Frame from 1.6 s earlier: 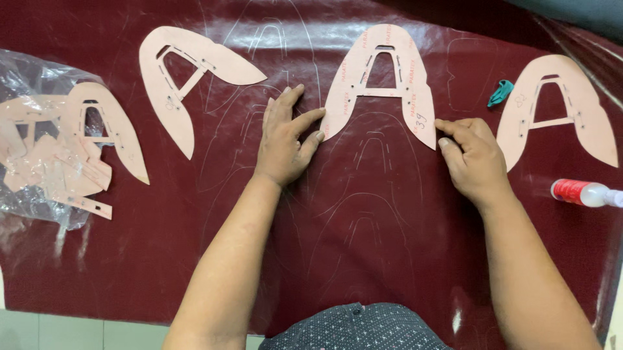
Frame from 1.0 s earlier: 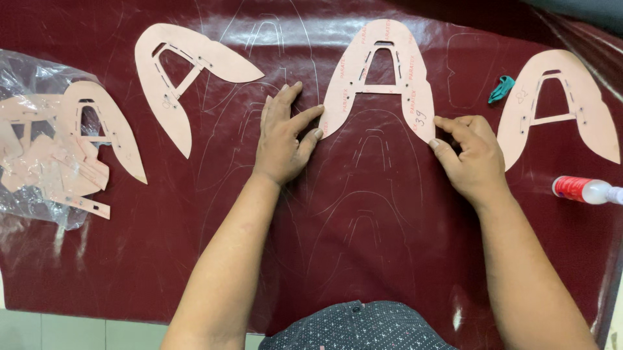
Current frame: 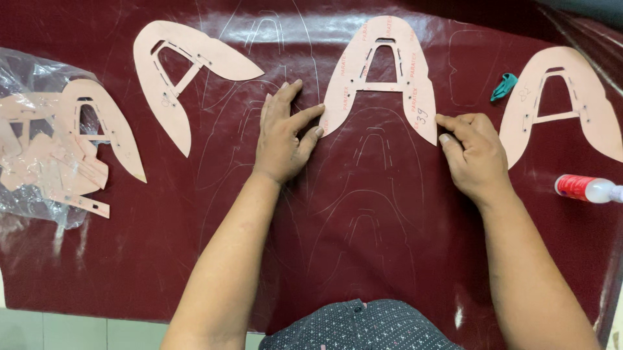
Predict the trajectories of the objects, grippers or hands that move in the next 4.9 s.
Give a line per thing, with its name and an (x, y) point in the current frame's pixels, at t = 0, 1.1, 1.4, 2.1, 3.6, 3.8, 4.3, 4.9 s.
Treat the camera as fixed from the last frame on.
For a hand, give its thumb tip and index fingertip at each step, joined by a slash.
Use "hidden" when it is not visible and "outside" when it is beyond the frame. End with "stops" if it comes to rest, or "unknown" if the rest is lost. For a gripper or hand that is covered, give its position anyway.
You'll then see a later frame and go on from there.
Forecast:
thin gold marking pen: hidden hidden hidden hidden (305, 107) (299, 104) (341, 68) (398, 21)
left hand: (320, 132)/(321, 108) (308, 122)/(309, 94) (318, 129)/(310, 96) (361, 128)/(358, 112) (392, 146)/(376, 107) (393, 143)/(377, 106) (391, 144)/(391, 97) (394, 145)/(399, 93)
right hand: (443, 139)/(439, 121) (433, 143)/(438, 120) (433, 143)/(438, 120) (434, 144)/(439, 120) (297, 113)/(303, 112) (289, 114)/(297, 112) (308, 44)/(321, 44) (409, 6)/(410, 14)

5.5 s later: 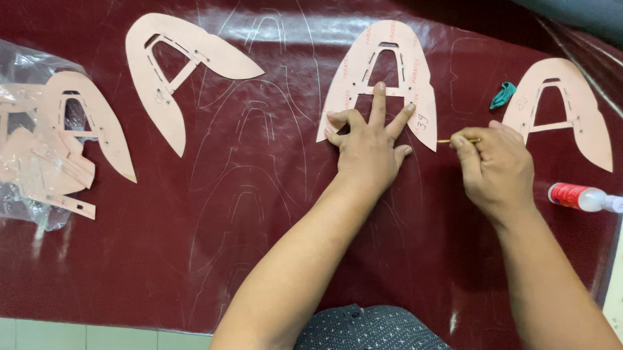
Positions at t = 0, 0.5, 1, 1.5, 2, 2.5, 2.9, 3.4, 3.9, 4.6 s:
thin gold marking pen: (459, 141) (452, 149) (427, 90) (426, 92) (420, 80) (416, 61) (406, 39) (376, 69) (370, 81) (387, 71)
left hand: (408, 156)/(414, 105) (410, 155)/(389, 93) (409, 156)/(390, 93) (407, 154)/(387, 95) (407, 153)/(391, 94) (403, 152)/(388, 92) (402, 152)/(387, 91) (400, 154)/(390, 94) (401, 150)/(388, 98) (399, 155)/(381, 96)
right hand: (455, 138)/(460, 142) (449, 146)/(450, 146) (418, 88)/(425, 93) (422, 90)/(424, 95) (414, 75)/(421, 83) (419, 62)/(420, 64) (407, 43)/(409, 46) (371, 72)/(377, 79) (364, 81)/(369, 84) (395, 59)/(396, 63)

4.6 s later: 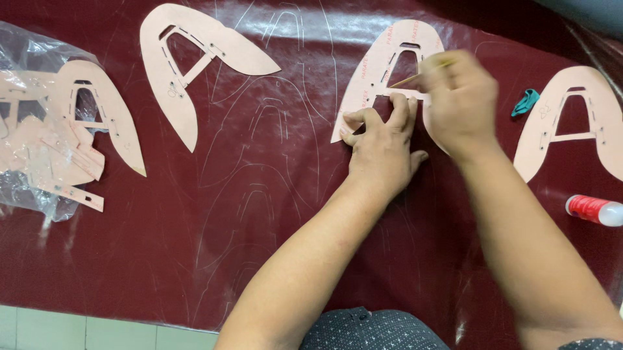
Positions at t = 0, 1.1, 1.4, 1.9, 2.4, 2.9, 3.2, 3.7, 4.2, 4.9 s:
thin gold marking pen: (417, 76) (399, 95) (381, 113) (353, 142) (410, 84) (401, 53) (407, 47) (418, 29) (436, 25) (442, 51)
left hand: (421, 162)/(406, 100) (355, 106)/(365, 100) (347, 113)/(362, 97) (350, 113)/(362, 95) (354, 111)/(358, 106) (365, 108)/(368, 94) (368, 105)/(374, 91) (369, 108)/(377, 85) (374, 105)/(381, 87) (375, 106)/(396, 85)
right hand: (427, 63)/(427, 67) (396, 94)/(399, 93) (380, 118)/(384, 115) (350, 147)/(354, 141) (414, 83)/(412, 83) (401, 52)/(406, 52) (410, 43)/(413, 44) (418, 25)/(419, 26) (431, 30)/(433, 31) (445, 48)/(450, 51)

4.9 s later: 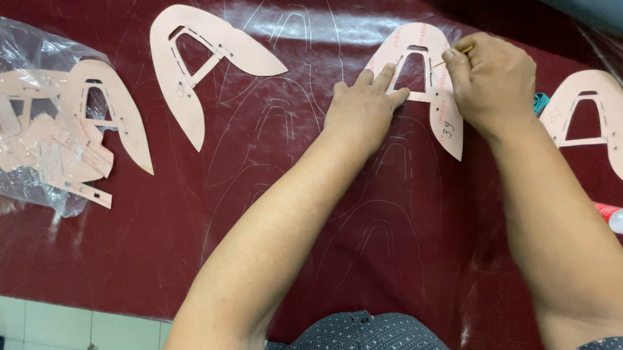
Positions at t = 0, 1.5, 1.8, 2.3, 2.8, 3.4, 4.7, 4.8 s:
pink A-shaped shoe pattern template: (411, 88) (411, 88) (411, 88) (411, 88) (411, 88) (411, 88) (315, 43) (306, 48)
thin gold marking pen: (452, 56) (467, 106) (466, 83) (433, 49) (405, 72) (393, 97) (497, 130) (491, 96)
left hand: (382, 111)/(404, 90) (377, 105)/(393, 85) (377, 104)/(387, 89) (370, 105)/(380, 91) (367, 102)/(371, 98) (368, 105)/(370, 97) (278, 119)/(273, 105) (279, 117)/(270, 101)
right hand: (455, 53)/(460, 57) (471, 106)/(473, 109) (466, 85)/(464, 84) (433, 47)/(435, 50) (403, 67)/(406, 66) (387, 95)/(393, 93) (510, 103)/(472, 117) (495, 73)/(468, 84)

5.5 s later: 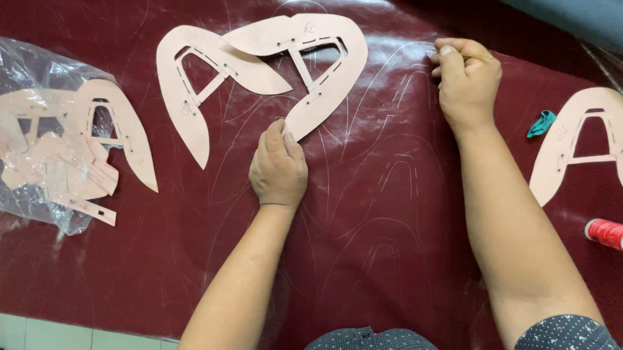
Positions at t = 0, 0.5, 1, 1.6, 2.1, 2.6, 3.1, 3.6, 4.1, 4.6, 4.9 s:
pink A-shaped shoe pattern template: (308, 66) (305, 68) (307, 74) (307, 80) (315, 111) (327, 132) (291, 340) outside outside outside outside
thin gold marking pen: (467, 56) (461, 59) (437, 156) (453, 185) (419, 275) (445, 309) outside outside outside outside outside
large glossy maroon leather sheet: (329, 192) (329, 192) (329, 192) (329, 192) (329, 192) (329, 192) (329, 192) (329, 192) (313, 205) (314, 222) (313, 232)
left hand: (290, 138)/(281, 120) (289, 137)/(279, 120) (291, 141)/(281, 124) (291, 144)/(281, 127) (291, 155)/(282, 140) (296, 164)/(292, 148) (281, 348)/(278, 334) outside outside outside outside/(225, 337)
right hand: (447, 48)/(438, 45) (444, 54)/(432, 53) (424, 152)/(418, 145) (439, 177)/(430, 174) (408, 268)/(403, 257) (432, 302)/(422, 292) outside outside outside outside outside

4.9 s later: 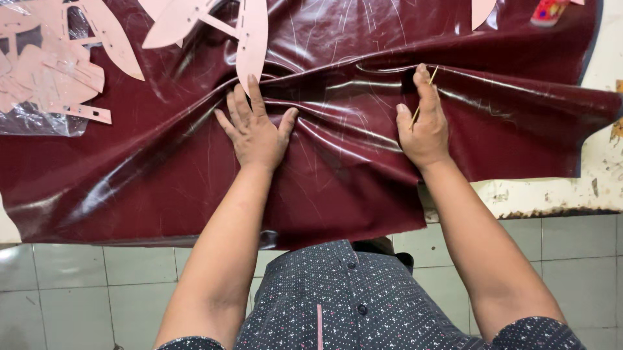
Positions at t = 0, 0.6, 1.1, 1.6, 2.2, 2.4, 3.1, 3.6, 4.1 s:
pink A-shaped shoe pattern template: (224, 23) (245, 51) (257, 109) (253, 102) (258, 110) (262, 111) (231, 57) (226, 56) (346, 125)
thin gold marking pen: (424, 95) (512, 124) hidden hidden (497, 152) (501, 145) (502, 65) (495, 37) (497, 37)
small glue bottle with red label: (550, 10) (550, 10) outside (493, 66) (485, 107) (482, 109) (468, 54) (455, 40) (453, 37)
large glossy maroon leather sheet: (311, 102) (308, 88) (307, 95) (305, 90) (302, 94) (306, 104) (304, 104) (314, 95) (315, 115)
left hand: (300, 107)/(245, 68) (300, 149)/(256, 105) (313, 184)/(272, 160) (310, 175)/(268, 148) (300, 178)/(267, 148) (312, 191)/(276, 154) (303, 141)/(257, 95) (282, 111)/(255, 93) (369, 185)/(368, 181)
right hand: (397, 99)/(417, 57) (485, 119)/(504, 103) outside (491, 84)/(504, 61) (471, 136)/(483, 125) (461, 138)/(482, 124) (446, 73)/(478, 45) (441, 54)/(473, 23) (444, 57)/(473, 29)

